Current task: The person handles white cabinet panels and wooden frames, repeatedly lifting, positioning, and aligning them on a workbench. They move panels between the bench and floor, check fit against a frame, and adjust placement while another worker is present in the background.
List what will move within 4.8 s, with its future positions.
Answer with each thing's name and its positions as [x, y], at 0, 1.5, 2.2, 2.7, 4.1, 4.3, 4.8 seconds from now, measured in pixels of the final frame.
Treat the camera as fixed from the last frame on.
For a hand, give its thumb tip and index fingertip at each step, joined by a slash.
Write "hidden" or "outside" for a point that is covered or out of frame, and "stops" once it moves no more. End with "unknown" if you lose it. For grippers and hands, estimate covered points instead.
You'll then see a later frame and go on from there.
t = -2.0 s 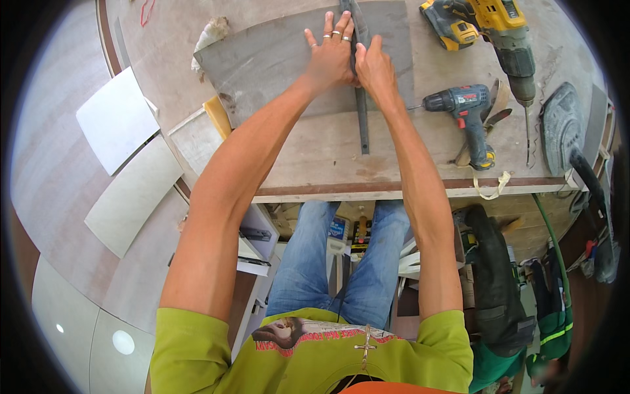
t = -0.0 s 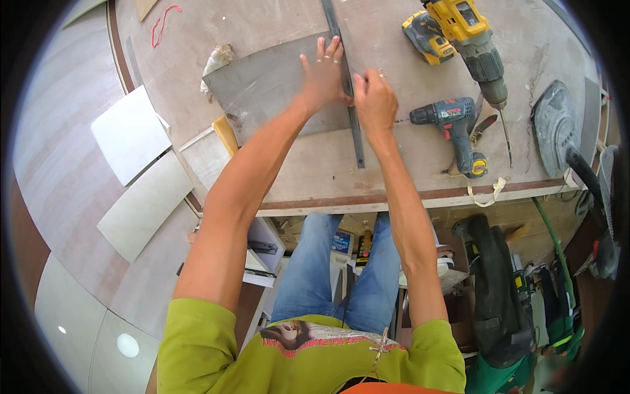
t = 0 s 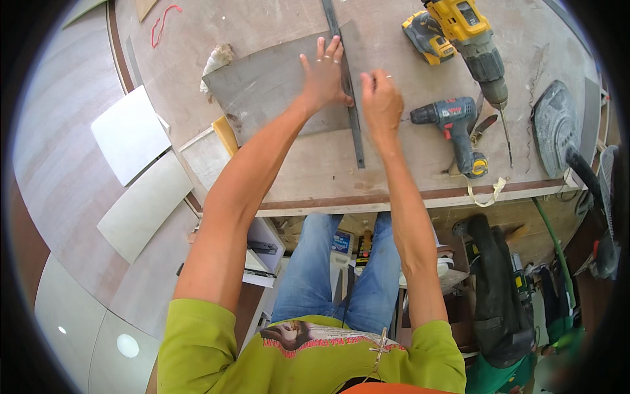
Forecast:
large laminate sheet, white with grey back: [278, 91] [346, 138] [327, 271] [258, 348] [283, 347] [291, 339] [289, 337]
long dark metal straightedge: [345, 79] [266, 98] [273, 81] stops
silver scoring knife: [366, 77] [401, 146] stops
left hand: [350, 97]/[338, 44] [282, 55]/[307, 37] [407, 213]/[414, 176] [425, 362]/[440, 351] [314, 320]/[308, 316] [316, 318]/[312, 314] [306, 318]/[305, 315]
right hand: [367, 74]/[375, 80] [391, 134]/[385, 134] [496, 229]/[492, 221] [465, 382]/[509, 381] [305, 320]/[299, 320] [304, 320]/[299, 321] [300, 321]/[295, 323]

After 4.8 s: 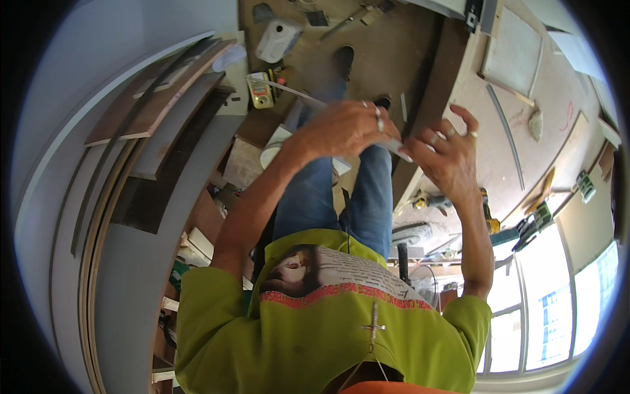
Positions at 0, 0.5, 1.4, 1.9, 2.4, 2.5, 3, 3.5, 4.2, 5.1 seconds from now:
large laminate sheet, white with grey back: [320, 103] [337, 135] [217, 110] [224, 117] [272, 84] [323, 76] [461, 143] [475, 136] [487, 133] [475, 122]
small thin cutter blade: hidden hidden hidden hidden hidden [367, 73] [460, 164] [461, 159] [503, 159] [498, 145]
left hand: [385, 139]/[393, 138] [374, 131]/[381, 128] [169, 157]/[160, 149] [179, 161]/[172, 152] [222, 118]/[221, 110] [269, 97]/[270, 85] [490, 146]/[494, 142] [493, 140]/[493, 134] [500, 145]/[501, 143] [493, 137]/[492, 125]
right hand: [406, 150]/[415, 150] [406, 141]/[410, 126] [323, 63]/[320, 59] [319, 64]/[315, 59] [346, 59]/[345, 53] [372, 74]/[373, 71] [456, 171]/[456, 168] [462, 164]/[459, 160] [499, 166]/[497, 166] [493, 150]/[492, 152]

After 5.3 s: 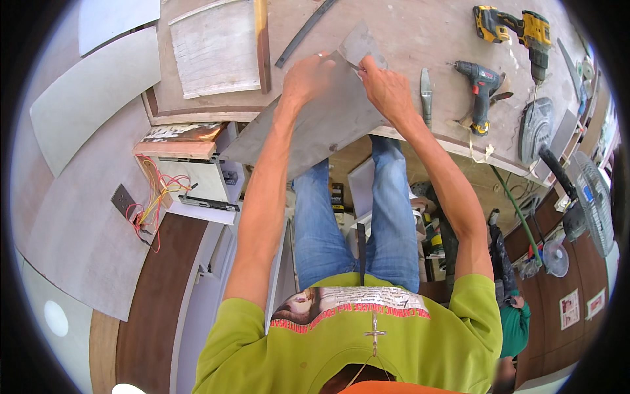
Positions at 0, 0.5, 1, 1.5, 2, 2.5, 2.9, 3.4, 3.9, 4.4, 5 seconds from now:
large laminate sheet, white with grey back: [313, 118] [311, 101] [314, 92] [338, 139] [289, 148] [208, 162] [189, 145] [187, 142] [179, 139] stops
small thin cutter blade: [354, 67] [368, 77] [403, 109] hidden hidden hidden hidden hidden hidden hidden hidden
left hand: [331, 63]/[323, 55] [327, 46]/[316, 38] [297, 36]/[287, 30] [428, 135]/[424, 124] [231, 200]/[222, 184] [189, 166]/[183, 162] [180, 149]/[175, 147] [175, 149]/[170, 147] [167, 149]/[166, 154] stops
right hand: [361, 72]/[366, 68] [377, 86]/[377, 81] [413, 115]/[414, 112] [432, 155]/[428, 133] [380, 164]/[366, 151] [276, 161]/[258, 157] [250, 143]/[230, 136] [237, 145]/[216, 139] [239, 132]/[212, 128] [239, 131]/[215, 128] [237, 136]/[214, 132]

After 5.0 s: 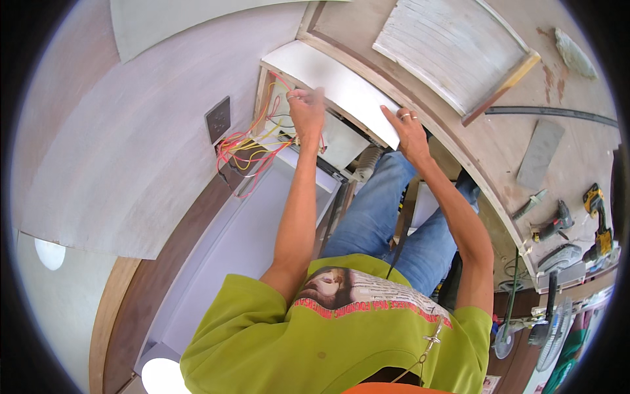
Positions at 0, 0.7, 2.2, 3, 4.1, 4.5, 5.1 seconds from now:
large laminate sheet, white with grey back: [337, 87] [346, 91] [342, 93] [341, 95] [436, 170] [467, 236] [436, 242]
left hand: [321, 89]/[306, 92] [332, 74]/[328, 63] [339, 85]/[334, 67] [341, 82]/[328, 62] [357, 79]/[360, 67] [389, 127]/[391, 112] [488, 176]/[490, 161]
right hand: [403, 129]/[384, 108] [400, 127]/[384, 107] [393, 110]/[395, 106] [391, 110]/[393, 105] [449, 172]/[447, 171] [451, 229]/[452, 227] [414, 234]/[413, 229]

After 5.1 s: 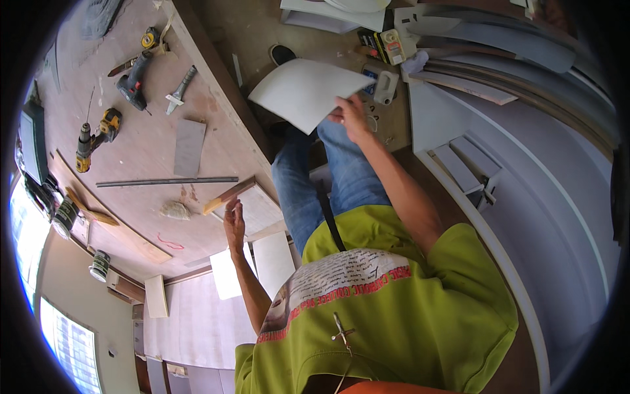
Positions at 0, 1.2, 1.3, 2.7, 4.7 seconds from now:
large laminate sheet, white with grey back: [305, 91] [422, 95] [421, 93] [418, 89] [418, 89]
left hand: [238, 205]/[237, 197] [277, 203]/[274, 200] [278, 202]/[275, 198] [246, 188]/[238, 154] [339, 146]/[337, 141]
right hand: [336, 97]/[337, 94] [440, 103]/[438, 95] [440, 102]/[438, 94] [268, 158]/[254, 141] [170, 7]/[166, 3]

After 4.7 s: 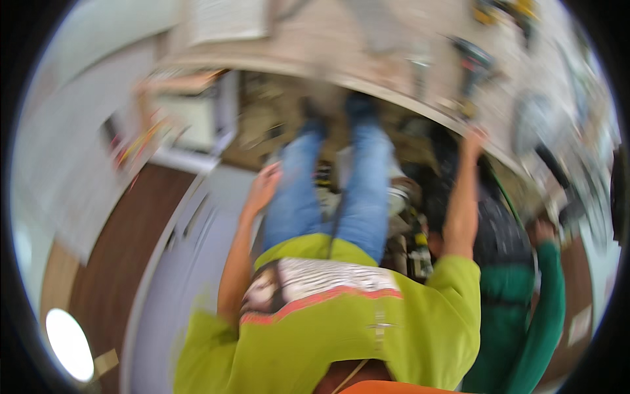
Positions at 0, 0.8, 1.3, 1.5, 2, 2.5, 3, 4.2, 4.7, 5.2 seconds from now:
yellow tape measure: [467, 108] [489, 125] [458, 113] [355, 123] [283, 132] hidden hidden [253, 123] stops
left hand: [277, 174]/[277, 165] [276, 182]/[277, 174] [287, 201]/[287, 195] [284, 198]/[284, 192] [286, 195]/[282, 190] [289, 209]/[289, 203] [276, 199]/[278, 193] [310, 187]/[310, 183] [319, 188]/[318, 183] [326, 185]/[326, 180]
right hand: [472, 126]/[477, 127] [484, 119]/[495, 132] [464, 106]/[464, 104] [357, 118]/[361, 114] [280, 137]/[289, 128] [293, 143]/[298, 134] [342, 147]/[344, 139] [434, 100]/[436, 94] [436, 58]/[442, 64] [429, 52]/[435, 57]

